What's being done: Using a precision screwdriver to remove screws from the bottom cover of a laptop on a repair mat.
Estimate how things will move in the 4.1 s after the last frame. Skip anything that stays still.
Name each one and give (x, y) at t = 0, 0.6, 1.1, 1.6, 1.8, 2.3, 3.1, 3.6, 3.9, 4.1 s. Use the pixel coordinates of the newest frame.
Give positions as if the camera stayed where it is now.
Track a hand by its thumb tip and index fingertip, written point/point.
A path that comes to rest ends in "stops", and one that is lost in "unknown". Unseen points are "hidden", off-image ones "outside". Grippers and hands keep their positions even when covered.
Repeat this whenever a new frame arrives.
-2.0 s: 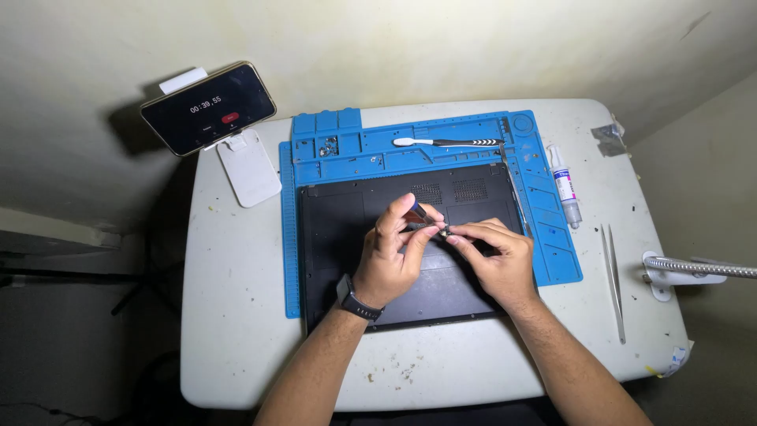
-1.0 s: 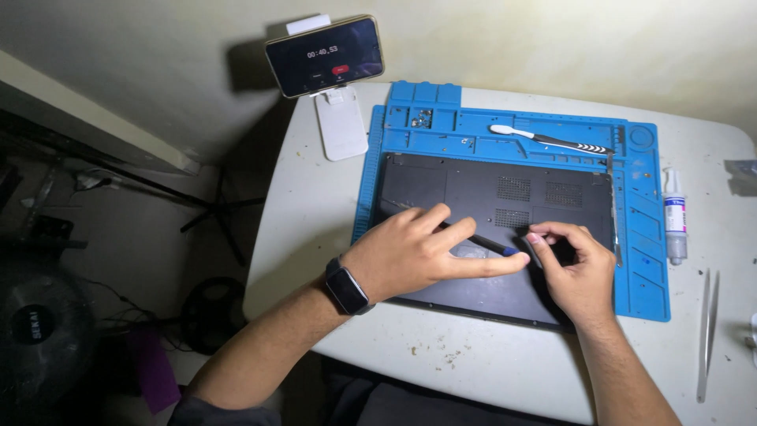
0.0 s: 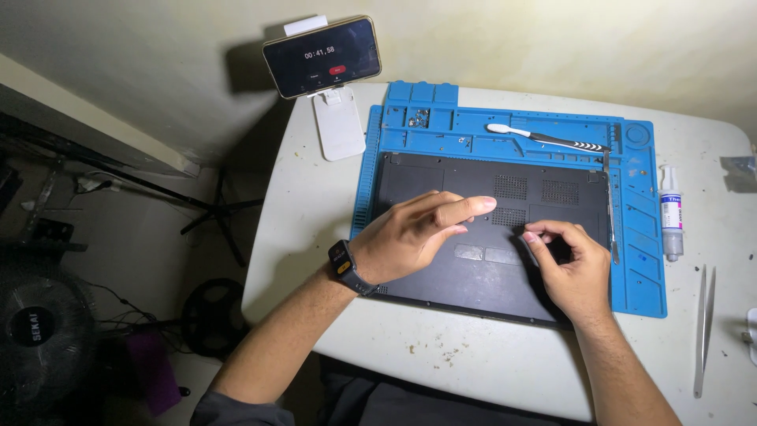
left hand: (466, 228)/(493, 200) (461, 229)/(487, 205) (457, 229)/(483, 208) (454, 224)/(473, 196) (450, 225)/(473, 197) (453, 228)/(468, 198) (441, 215)/(451, 181) (448, 217)/(457, 186) (449, 224)/(455, 194) (450, 223)/(451, 183)

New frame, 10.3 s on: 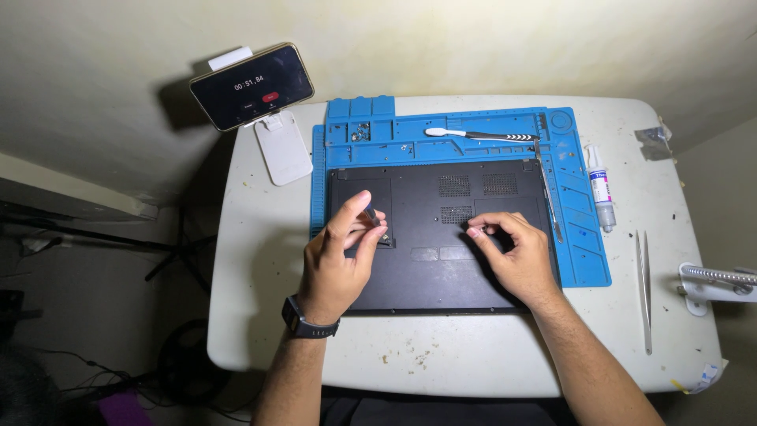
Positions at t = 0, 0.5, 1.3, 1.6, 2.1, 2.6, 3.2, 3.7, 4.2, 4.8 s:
precision screwdriver with blue cap: (374, 219) (341, 217) (379, 222) (384, 224) (406, 232) (407, 226) (485, 181) (492, 190) (508, 198) (506, 192)
left hand: (378, 232)/(364, 192) (350, 219)/(288, 185) (377, 217)/(314, 192) (388, 222)/(322, 194) (416, 234)/(360, 203) (412, 229)/(359, 195) (489, 188)/(483, 135) (489, 196)/(497, 151) (511, 207)/(526, 171) (498, 197)/(520, 156)
right hand: (471, 229)/(470, 223) (470, 230)/(470, 222) (455, 252)/(457, 249) (456, 252)/(460, 250) (455, 250)/(457, 249) (509, 215)/(514, 205) (547, 199)/(559, 189) (543, 200)/(555, 190) (539, 199)/(552, 191) (493, 226)/(526, 194)

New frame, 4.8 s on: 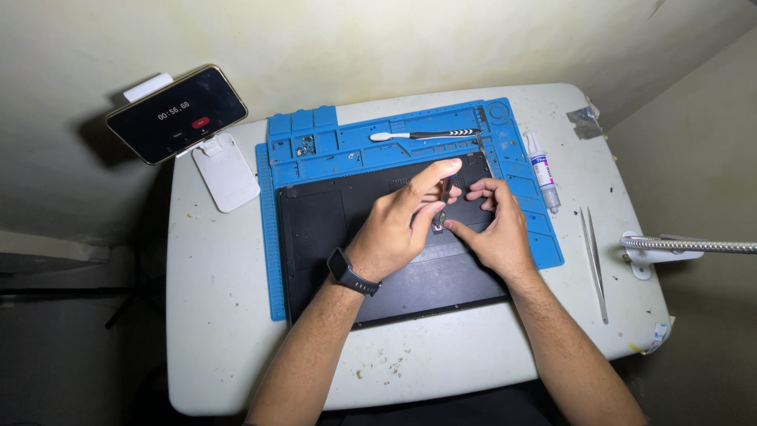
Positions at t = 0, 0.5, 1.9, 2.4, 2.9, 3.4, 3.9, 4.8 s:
left hand: (440, 199)/(452, 158) (450, 206)/(453, 164) (445, 203)/(455, 161) (454, 208)/(449, 160) (451, 209)/(454, 171) (452, 210)/(462, 174) (446, 208)/(455, 170) (456, 212)/(455, 168)

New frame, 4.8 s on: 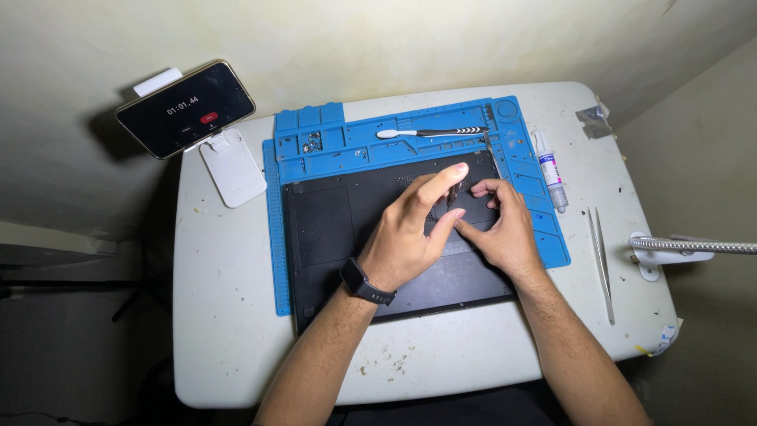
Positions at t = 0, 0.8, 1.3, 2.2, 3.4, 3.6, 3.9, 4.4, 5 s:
precision screwdriver with blue cap: (454, 195) (446, 191) (448, 192) (447, 195) (415, 189) (419, 191) (441, 195) (440, 195) (416, 188)
left hand: (463, 208)/(463, 163) (442, 200)/(449, 158) (455, 205)/(454, 159) (447, 206)/(446, 164) (423, 194)/(382, 148) (428, 194)/(393, 150) (445, 206)/(443, 161) (448, 205)/(437, 161) (425, 191)/(386, 150)
right hand: (453, 221)/(475, 191) (455, 223)/(474, 191) (455, 221)/(474, 191) (455, 222)/(473, 191) (455, 223)/(473, 192) (455, 223)/(473, 192) (454, 222)/(473, 193) (452, 221)/(464, 194) (455, 220)/(456, 205)

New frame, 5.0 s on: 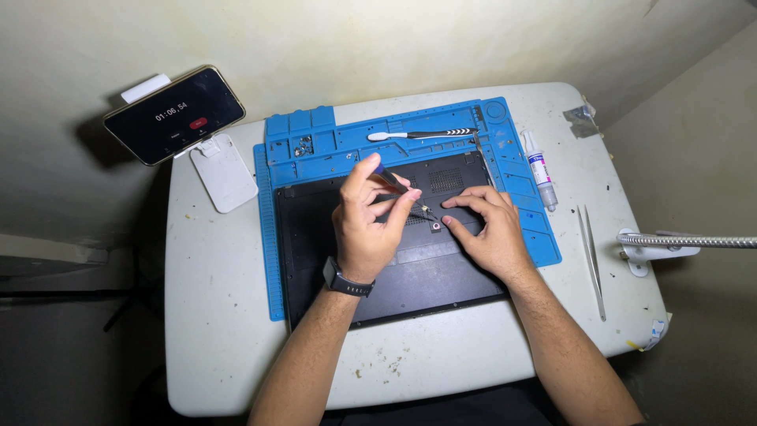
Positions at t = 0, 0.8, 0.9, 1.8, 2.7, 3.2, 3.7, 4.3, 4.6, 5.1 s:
precision screwdriver with blue cap: (405, 191) (382, 185) (381, 185) (412, 195) (444, 202) (444, 201) (443, 201) (456, 216) stops
left hand: (414, 194)/(374, 154) (392, 185)/(341, 148) (391, 185)/(340, 148) (416, 201)/(395, 161) (451, 205)/(453, 172) (449, 205)/(455, 172) (446, 206)/(455, 174) (459, 215)/(495, 203) (452, 215)/(488, 197) (447, 218)/(481, 203)
right hand: (445, 221)/(446, 206) (440, 230)/(443, 226) (441, 229)/(443, 225) (446, 230)/(443, 225) (454, 227)/(439, 209) (453, 222)/(438, 209) (451, 223)/(437, 212) (442, 215)/(440, 202) (435, 215)/(437, 200) (436, 222)/(437, 206)

